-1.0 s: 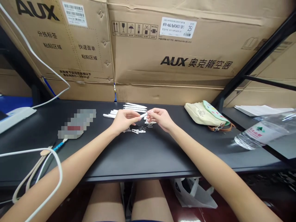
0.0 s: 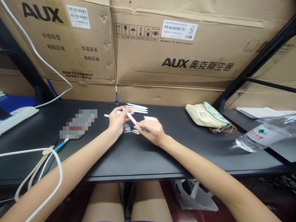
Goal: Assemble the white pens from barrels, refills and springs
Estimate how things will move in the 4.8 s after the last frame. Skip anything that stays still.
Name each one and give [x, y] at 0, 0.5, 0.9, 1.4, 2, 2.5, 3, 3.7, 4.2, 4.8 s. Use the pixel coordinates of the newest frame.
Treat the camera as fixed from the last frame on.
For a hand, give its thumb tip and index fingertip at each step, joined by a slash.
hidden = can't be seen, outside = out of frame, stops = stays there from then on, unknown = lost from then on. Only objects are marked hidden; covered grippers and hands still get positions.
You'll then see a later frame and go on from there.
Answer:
white pen: [132, 119] [132, 119] [132, 119] [132, 110] [134, 112] stops
small white pen plunger: hidden hidden hidden hidden hidden hidden [140, 133] [142, 120] stops
translucent pen click button: hidden hidden hidden hidden hidden hidden [124, 131] [135, 120] [137, 121] [141, 121]
left hand: [129, 108]/[126, 107] [129, 107]/[125, 107] [129, 106]/[124, 107] [114, 100]/[117, 103] [125, 110]/[123, 109] [133, 132]/[133, 130] [124, 135]/[124, 131] [135, 124]/[134, 125] [138, 123]/[137, 125] [145, 123]/[141, 123]
right hand: [136, 128]/[136, 129] [136, 128]/[136, 129] [136, 128]/[136, 128] [142, 110]/[142, 110] [142, 109]/[141, 110] [142, 126]/[142, 126] [140, 135]/[142, 135] [143, 122]/[145, 123] [144, 124]/[144, 123] [145, 121]/[144, 120]

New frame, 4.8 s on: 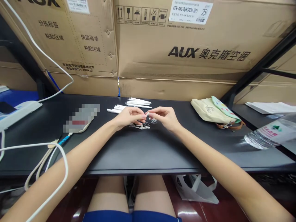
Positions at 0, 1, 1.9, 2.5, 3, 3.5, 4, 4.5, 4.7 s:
white pen barrel: [114, 111] [114, 111] [116, 112] [117, 112] [146, 121] [145, 117] stops
small white pen plunger: [147, 114] [148, 114] [150, 111] [152, 108] [154, 108] hidden hidden hidden hidden
translucent pen click button: [145, 116] [146, 115] [149, 113] [151, 110] [153, 110] hidden hidden hidden hidden
left hand: [149, 118]/[145, 118] [149, 117]/[140, 115] [134, 108]/[132, 107] [121, 115]/[119, 114] [153, 118]/[150, 118] [150, 113]/[148, 113] [148, 110]/[147, 110] stops
right hand: [149, 116]/[149, 114] [150, 114]/[148, 112] [151, 111]/[151, 110] [153, 108]/[153, 108] [156, 106]/[156, 104] [149, 118]/[146, 109] [145, 127]/[144, 103] stops

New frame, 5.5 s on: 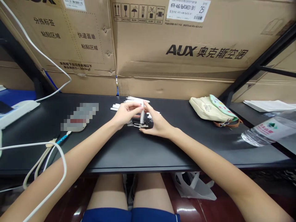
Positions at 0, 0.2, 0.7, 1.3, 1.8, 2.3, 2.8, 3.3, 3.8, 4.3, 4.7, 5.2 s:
white pen barrel: [142, 114] [142, 114] [142, 114] [142, 114] [142, 114] [142, 114] [142, 114] [142, 114] [142, 114] [142, 114] [142, 114] [133, 107]
left hand: [145, 108]/[145, 108] [145, 108]/[144, 108] [145, 108]/[145, 108] [146, 108]/[145, 107] [146, 109]/[144, 108] [146, 109]/[144, 108] [146, 109]/[143, 108] [146, 109]/[144, 109] [146, 109]/[143, 108] [146, 108]/[143, 108] [146, 108]/[143, 108] [136, 101]/[134, 99]
right hand: [141, 129]/[142, 100] [142, 125]/[142, 100] [142, 125]/[143, 100] [140, 129]/[143, 100] [139, 129]/[143, 100] [139, 129]/[144, 100] [140, 128]/[143, 100] [140, 126]/[144, 100] [139, 129]/[143, 100] [139, 129]/[144, 100] [139, 131]/[143, 100] [138, 119]/[140, 121]

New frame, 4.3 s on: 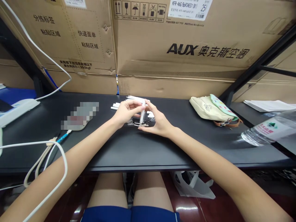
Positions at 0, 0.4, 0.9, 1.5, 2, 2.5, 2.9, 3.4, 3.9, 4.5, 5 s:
white pen barrel: [142, 113] [142, 113] [133, 106] [134, 111] [142, 120] [142, 121] [139, 117] [139, 117] [143, 125] [142, 124] [140, 117]
thin pen refill: hidden hidden [138, 118] [146, 102] [154, 104] [150, 110] [147, 102] [147, 102] [152, 110] [152, 109] [146, 101]
small metal spring: hidden hidden hidden hidden hidden hidden hidden [153, 123] [156, 105] [154, 105] [147, 97]
left hand: [147, 107]/[144, 108] [147, 107]/[143, 107] [136, 100]/[135, 98] [139, 103]/[138, 103] [149, 115]/[149, 115] [150, 117]/[149, 117] [148, 111]/[144, 111] [148, 112]/[144, 112] [150, 119]/[151, 117] [150, 119]/[151, 117] [146, 110]/[146, 108]
right hand: [140, 128]/[144, 99] [139, 131]/[144, 99] [139, 118]/[140, 120] [149, 102]/[152, 103] [160, 95]/[159, 101] [151, 105]/[149, 110] [152, 114]/[154, 112] [159, 126]/[156, 126] [157, 102]/[157, 102] [156, 104]/[155, 103] [157, 100]/[156, 101]

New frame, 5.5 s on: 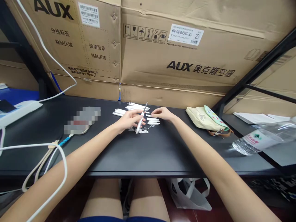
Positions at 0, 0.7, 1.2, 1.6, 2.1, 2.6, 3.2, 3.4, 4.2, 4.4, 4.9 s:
white pen barrel: [140, 122] [145, 132] [145, 131] [142, 128] [142, 127] [142, 126] [142, 125] [142, 125] [139, 117] [137, 109] [144, 121]
thin pen refill: [146, 107] [153, 120] [152, 120] hidden hidden hidden hidden hidden hidden hidden hidden
white tapered pen tip section: [152, 116] [160, 111] [159, 111] [154, 115] [154, 119] [154, 120] [154, 120] [154, 120] [152, 115] [149, 112] [138, 112]
left hand: [145, 116]/[146, 113] [153, 127]/[152, 126] [153, 126]/[151, 125] [152, 125]/[150, 124] [152, 126]/[151, 125] [152, 125]/[151, 125] [151, 125]/[151, 125] [152, 123]/[151, 125] [148, 116]/[146, 115] [138, 107]/[134, 105] [135, 107]/[132, 106]
right hand: [150, 116]/[151, 116] [158, 107]/[160, 111] [156, 109]/[158, 113] [152, 117]/[150, 114] [156, 116]/[158, 120] [156, 115]/[159, 123] [155, 120]/[156, 123] [155, 118]/[155, 121] [156, 112]/[156, 117] [155, 113]/[154, 115] [145, 125]/[145, 126]

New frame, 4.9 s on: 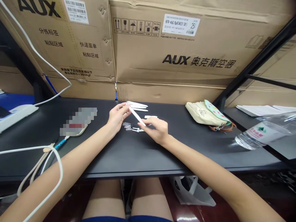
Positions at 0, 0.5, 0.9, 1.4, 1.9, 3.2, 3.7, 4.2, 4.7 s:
white pen barrel: [140, 120] [140, 120] [139, 120] [139, 116] [135, 107] [138, 110] stops
white tapered pen tip section: [132, 110] [132, 110] [131, 110] [130, 109] [125, 106] [128, 109] stops
small white pen plunger: hidden hidden hidden hidden hidden [137, 131] [140, 120] [142, 118] [144, 119]
translucent pen click button: hidden hidden hidden hidden hidden [129, 129] [132, 129] [137, 120] [142, 121]
left hand: [130, 105]/[128, 105] [130, 105]/[127, 104] [130, 105]/[127, 104] [127, 102]/[125, 104] [122, 103]/[120, 104] [129, 133]/[128, 131] [132, 130]/[130, 131] [140, 122]/[138, 124] [145, 123]/[142, 125]
right hand: [141, 123]/[140, 125] [140, 124]/[141, 125] [140, 125]/[140, 126] [141, 118]/[141, 119] [143, 106]/[144, 106] [138, 134]/[139, 134] [143, 122]/[144, 124] [145, 119]/[145, 119] [146, 121]/[143, 121]

